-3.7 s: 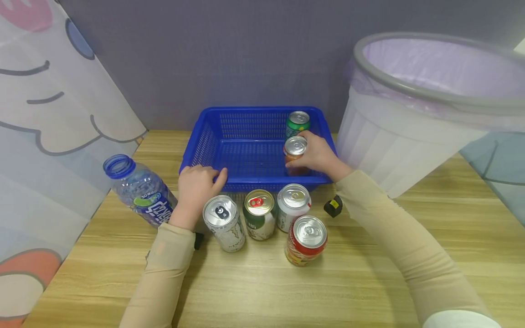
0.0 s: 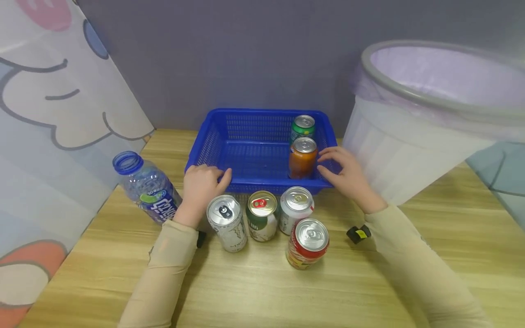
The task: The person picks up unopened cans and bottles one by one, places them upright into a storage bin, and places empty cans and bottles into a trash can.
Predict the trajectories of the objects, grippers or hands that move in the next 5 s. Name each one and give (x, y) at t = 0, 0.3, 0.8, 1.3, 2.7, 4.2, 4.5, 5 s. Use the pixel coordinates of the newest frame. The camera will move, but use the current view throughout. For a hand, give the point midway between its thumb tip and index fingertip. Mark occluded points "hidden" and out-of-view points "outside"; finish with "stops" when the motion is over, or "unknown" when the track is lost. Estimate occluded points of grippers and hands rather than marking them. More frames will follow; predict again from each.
red drink can: (307, 244) (307, 244) (307, 244) (307, 244) (307, 244) (304, 250) (301, 252) (299, 252)
right hand: (321, 165) (324, 176) (329, 188) (339, 195) (314, 240) (307, 255) (299, 258) (292, 261)

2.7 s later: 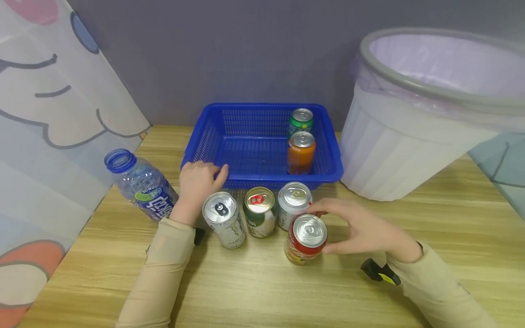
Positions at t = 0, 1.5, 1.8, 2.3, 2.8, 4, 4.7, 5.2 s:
red drink can: (305, 240) (302, 247) (300, 248) (297, 248) (297, 248) (302, 247) (319, 241) (332, 231)
right hand: (313, 237) (305, 252) (297, 255) (290, 259) (288, 258) (292, 256) (311, 247) (324, 234)

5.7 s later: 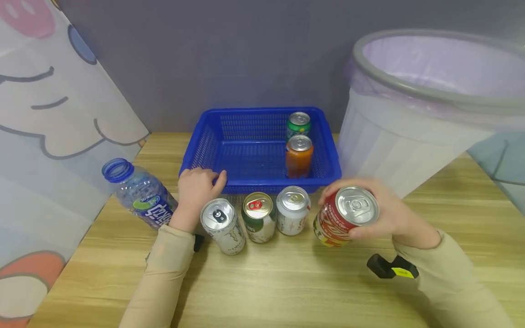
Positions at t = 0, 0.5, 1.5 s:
red drink can: (344, 217) (337, 195) (304, 140)
right hand: (337, 220) (327, 193) (298, 117)

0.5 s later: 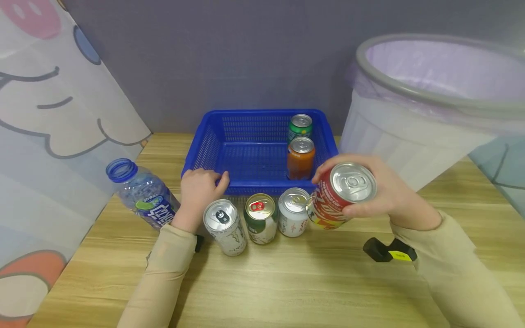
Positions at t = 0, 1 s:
red drink can: (340, 197) (307, 141)
right hand: (331, 195) (301, 119)

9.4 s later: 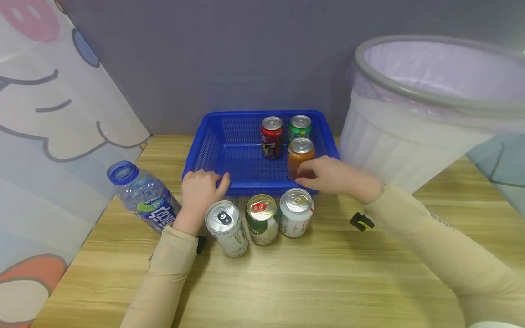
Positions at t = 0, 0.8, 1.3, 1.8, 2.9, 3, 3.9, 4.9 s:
right hand: (298, 183) (307, 188) (313, 191) (322, 192) (302, 210) (300, 210) (288, 208) (283, 208)

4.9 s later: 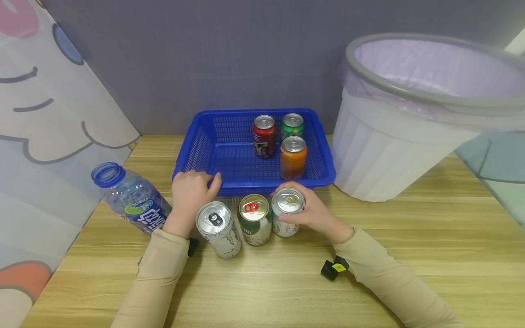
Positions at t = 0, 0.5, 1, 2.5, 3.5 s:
short white can with red markings: (287, 212) (288, 212) (288, 213) (300, 213) (314, 206)
right hand: (276, 208) (276, 208) (276, 209) (289, 208) (305, 199)

